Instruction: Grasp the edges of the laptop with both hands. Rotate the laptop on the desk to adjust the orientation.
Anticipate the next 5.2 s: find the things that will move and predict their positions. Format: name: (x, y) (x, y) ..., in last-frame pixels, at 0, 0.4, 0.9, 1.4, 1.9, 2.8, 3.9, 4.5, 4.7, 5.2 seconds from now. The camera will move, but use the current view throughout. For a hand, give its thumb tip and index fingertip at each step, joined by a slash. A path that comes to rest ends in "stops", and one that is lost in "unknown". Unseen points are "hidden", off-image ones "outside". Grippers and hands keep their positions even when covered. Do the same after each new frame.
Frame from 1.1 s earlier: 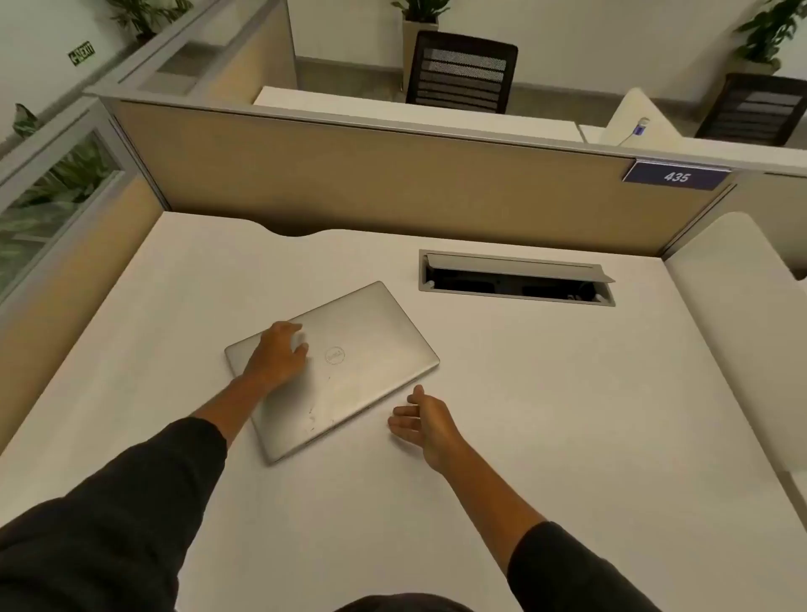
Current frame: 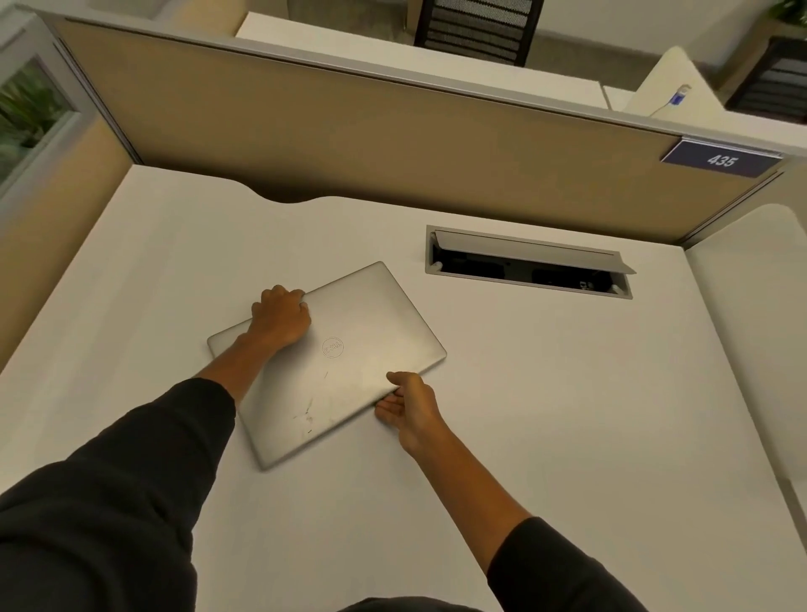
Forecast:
silver Dell laptop: (330, 353) (326, 364) (341, 373) (343, 376) (352, 381) (408, 385) (412, 386) (416, 381) (431, 375) (443, 370)
left hand: (298, 304)/(297, 299) (280, 323)/(275, 324) (285, 353)/(277, 360) (280, 361)/(273, 364) (282, 359)/(289, 374) (348, 398)/(363, 414) (351, 336)/(325, 312) (350, 339)/(323, 334) (359, 349)/(334, 352) (368, 367)/(338, 370)
right hand: (387, 381)/(385, 389) (394, 364)/(395, 372) (411, 338)/(417, 349) (402, 412)/(413, 413) (401, 400)/(425, 418) (457, 343)/(468, 363) (467, 432)/(484, 436) (480, 395)/(507, 407) (503, 371)/(524, 383) (515, 353)/(532, 366)

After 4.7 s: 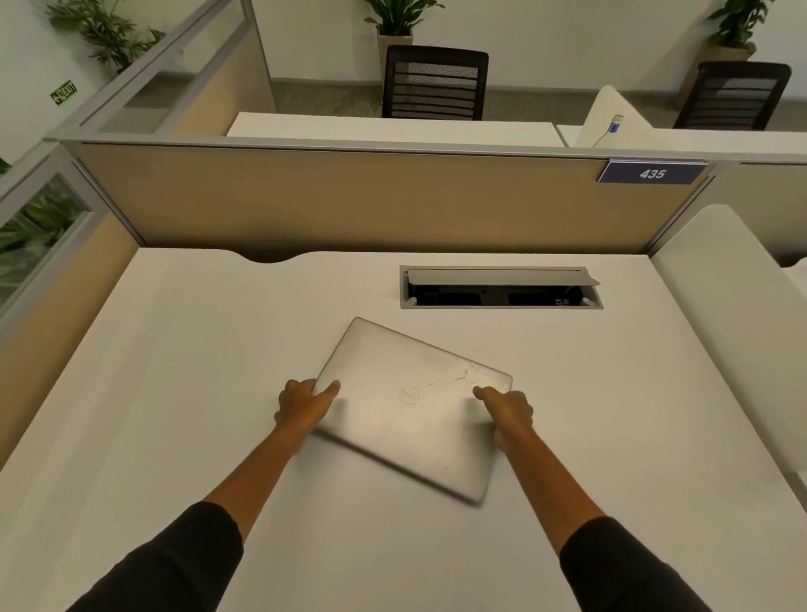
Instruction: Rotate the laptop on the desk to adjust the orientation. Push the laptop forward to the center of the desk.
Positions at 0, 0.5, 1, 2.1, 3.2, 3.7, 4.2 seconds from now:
silver Dell laptop: (409, 401) (419, 394) (419, 396) (427, 368) stops
left hand: (336, 383)/(317, 390) (346, 399)/(322, 407) (348, 373)/(325, 374) (345, 341)/(351, 362) stops
right hand: (475, 389)/(501, 399) (485, 370)/(502, 381) (488, 411)/(502, 417) (503, 363)/(512, 380) (502, 361)/(505, 376) (500, 362)/(512, 364) (498, 362)/(509, 367)

